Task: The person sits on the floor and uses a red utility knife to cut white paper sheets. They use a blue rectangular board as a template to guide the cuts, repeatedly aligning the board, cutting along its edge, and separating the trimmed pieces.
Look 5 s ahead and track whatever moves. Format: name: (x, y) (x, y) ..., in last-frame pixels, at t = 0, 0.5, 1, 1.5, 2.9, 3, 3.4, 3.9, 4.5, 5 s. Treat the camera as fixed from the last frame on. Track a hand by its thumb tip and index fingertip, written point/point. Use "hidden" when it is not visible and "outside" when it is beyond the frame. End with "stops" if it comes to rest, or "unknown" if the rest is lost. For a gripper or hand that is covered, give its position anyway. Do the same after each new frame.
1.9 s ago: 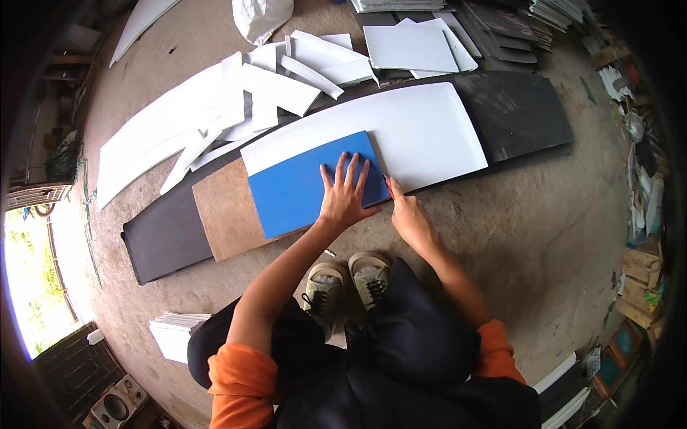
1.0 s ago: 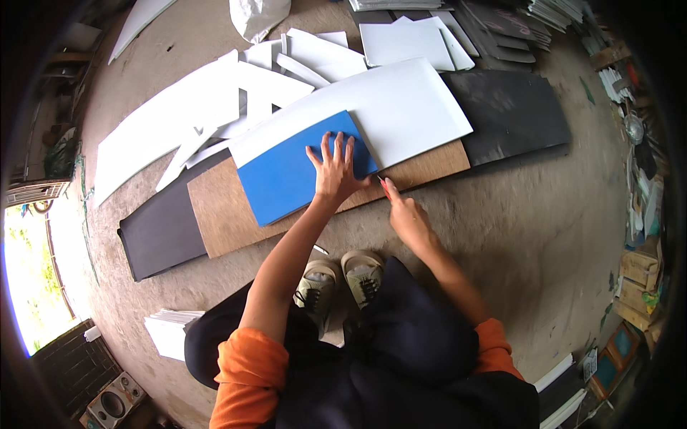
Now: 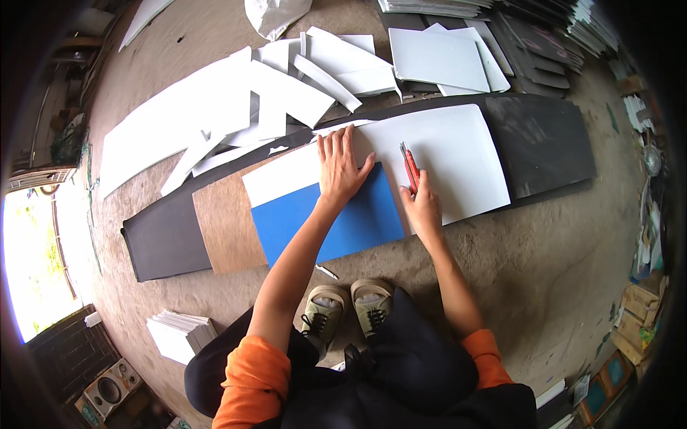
blue rectangular template board: (327, 214) (324, 210) (315, 176) (318, 174) (318, 172) (318, 172) (319, 172) (316, 177) (313, 192) (312, 192)
red utility knife: (411, 168) (410, 171) (403, 143) (410, 160) (405, 159) (405, 159) (403, 159) (400, 153) (381, 149) (374, 145)
left hand: (367, 153)/(345, 125) (277, 217)/(248, 222) (275, 182)/(238, 185) (277, 195)/(237, 191) (267, 187)/(240, 175) (267, 187)/(241, 174) (268, 188)/(245, 171) (365, 131)/(358, 122) (360, 139)/(353, 136) (360, 139)/(353, 139)
right hand: (404, 186)/(419, 171) (395, 193)/(407, 181) (386, 165)/(399, 152) (391, 185)/(405, 167) (389, 186)/(402, 166) (389, 186)/(402, 166) (389, 184)/(400, 165) (398, 168)/(400, 169) (388, 168)/(392, 149) (385, 170)/(387, 145)

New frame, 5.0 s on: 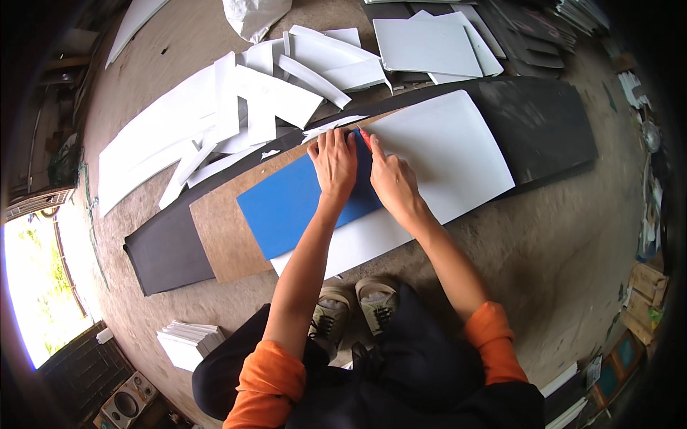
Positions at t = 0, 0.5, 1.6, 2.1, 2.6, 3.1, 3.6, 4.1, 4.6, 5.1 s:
blue rectangular template board: (307, 194) (312, 199) (283, 200) (236, 195) stops
red utility knife: (367, 140) (397, 200) (407, 149) (405, 161) (391, 154) (383, 151) (377, 150) (380, 154) (377, 150) (383, 165)
left hand: (352, 135)/(345, 137) (351, 135)/(343, 136) (348, 185)/(325, 145) (352, 161)/(336, 138) (357, 142)/(348, 133) (360, 137)/(351, 135) stops
right hand: (380, 166)/(380, 139) (411, 221)/(410, 199) (406, 162)/(404, 153) (407, 178)/(401, 160) (400, 175)/(404, 167) (393, 173)/(400, 162) (388, 175)/(394, 159) (394, 178)/(399, 167) (386, 166)/(392, 156) (390, 180)/(398, 172)

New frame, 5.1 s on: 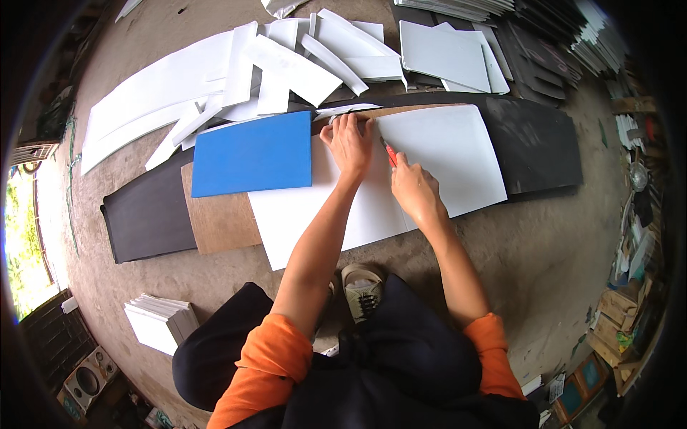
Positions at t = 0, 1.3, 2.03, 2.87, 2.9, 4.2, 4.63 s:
red utility knife: (391, 154) (388, 114) (385, 111) (392, 130) (391, 132) (402, 164) (405, 179)
large white sheet: (379, 177) (374, 160) stops
left hand: (370, 122)/(361, 122) (395, 216)/(379, 165) unknown
right hand: (396, 169)/(403, 163) (394, 124)/(400, 119) (391, 124)/(397, 116) (389, 124)/(393, 125) (389, 126)/(394, 127) (404, 164)/(408, 160) (405, 180)/(410, 177)

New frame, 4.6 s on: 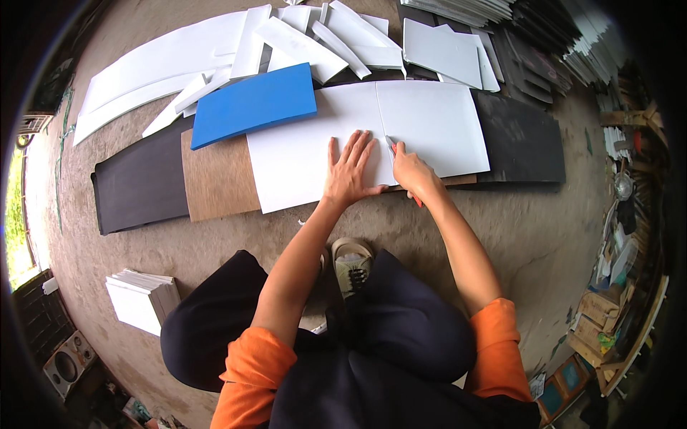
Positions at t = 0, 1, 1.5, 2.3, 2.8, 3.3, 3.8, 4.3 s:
red utility knife: (398, 157) (399, 163) (400, 156) (404, 182) (412, 191) (420, 158) (459, 170) (460, 172)
large white sheet: (370, 139) (372, 131) (372, 128) (373, 123) (372, 122) (371, 128) (369, 150) (361, 109)
right hand: (399, 157)/(402, 156) (406, 165)/(407, 160) (401, 154)/(405, 150) (405, 180)/(409, 180) (410, 193)/(417, 193) (417, 159)/(416, 144) (462, 184)/(474, 148) (465, 180)/(453, 180)

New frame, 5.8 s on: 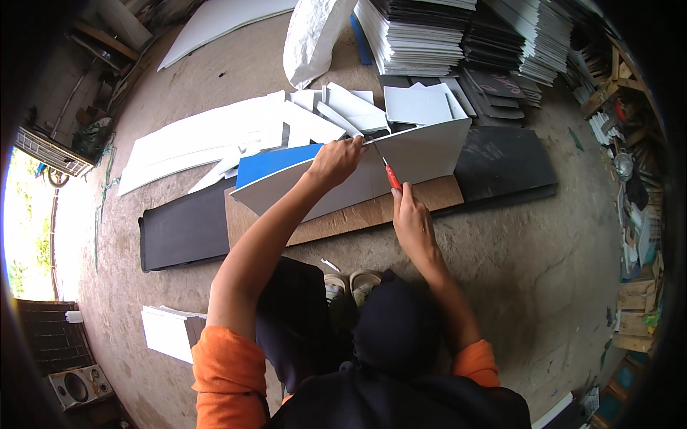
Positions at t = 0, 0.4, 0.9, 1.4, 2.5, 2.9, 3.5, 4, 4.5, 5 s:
red utility knife: (392, 176) (392, 176) (393, 176) (385, 170) (384, 180) (384, 185) (382, 184) (385, 191) (380, 196) (384, 212)
left hand: (364, 152)/(355, 141) (364, 152)/(357, 142) (365, 152)/(357, 144) (365, 163)/(361, 149) (378, 161)/(370, 152) (381, 157)/(372, 148) (381, 163)/(372, 153) (376, 166)/(370, 161) stops
right hand: (397, 192)/(402, 194) (398, 193)/(403, 194) (396, 191)/(404, 192) (387, 181)/(398, 187) (389, 189)/(397, 193) (389, 193)/(399, 197) (385, 191)/(393, 194) (389, 202)/(397, 204) (386, 206)/(390, 210) (384, 222)/(392, 217)

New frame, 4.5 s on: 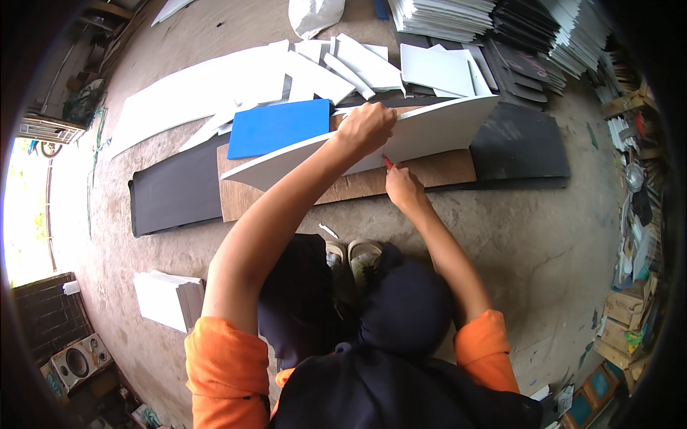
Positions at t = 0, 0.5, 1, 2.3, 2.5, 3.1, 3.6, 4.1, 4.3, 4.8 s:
blue rectangular template board: (279, 128) (279, 128) (279, 128) (279, 128) (279, 128) (260, 130) (221, 137) (356, 148) (359, 149) (328, 131)
red utility knife: (389, 164) (390, 180) (410, 189) (398, 107) (429, 132) (428, 141) stops
large white sheet: (365, 144) (366, 145) (319, 149) (330, 152) (355, 149) (354, 149) (364, 147) (363, 128) (361, 128) (334, 106)
small white sheet piece: hidden hidden (411, 110) (372, 64) stops
left hand: (387, 134)/(380, 127) (388, 133)/(380, 124) (378, 79)/(362, 84) (295, 180)/(269, 160) (321, 177)/(296, 151) (240, 150)/(228, 154) (195, 173)/(191, 167) (315, 175)/(300, 167) (318, 161)/(299, 157) (277, 148)/(262, 132)
right hand: (393, 174)/(396, 178) (388, 190)/(397, 185) (409, 201)/(412, 201) (400, 109)/(400, 110) (430, 146)/(439, 143) (317, 161)/(310, 140) (343, 141)/(343, 129) (423, 159)/(432, 141) (418, 154)/(429, 140) (393, 125)/(399, 123)

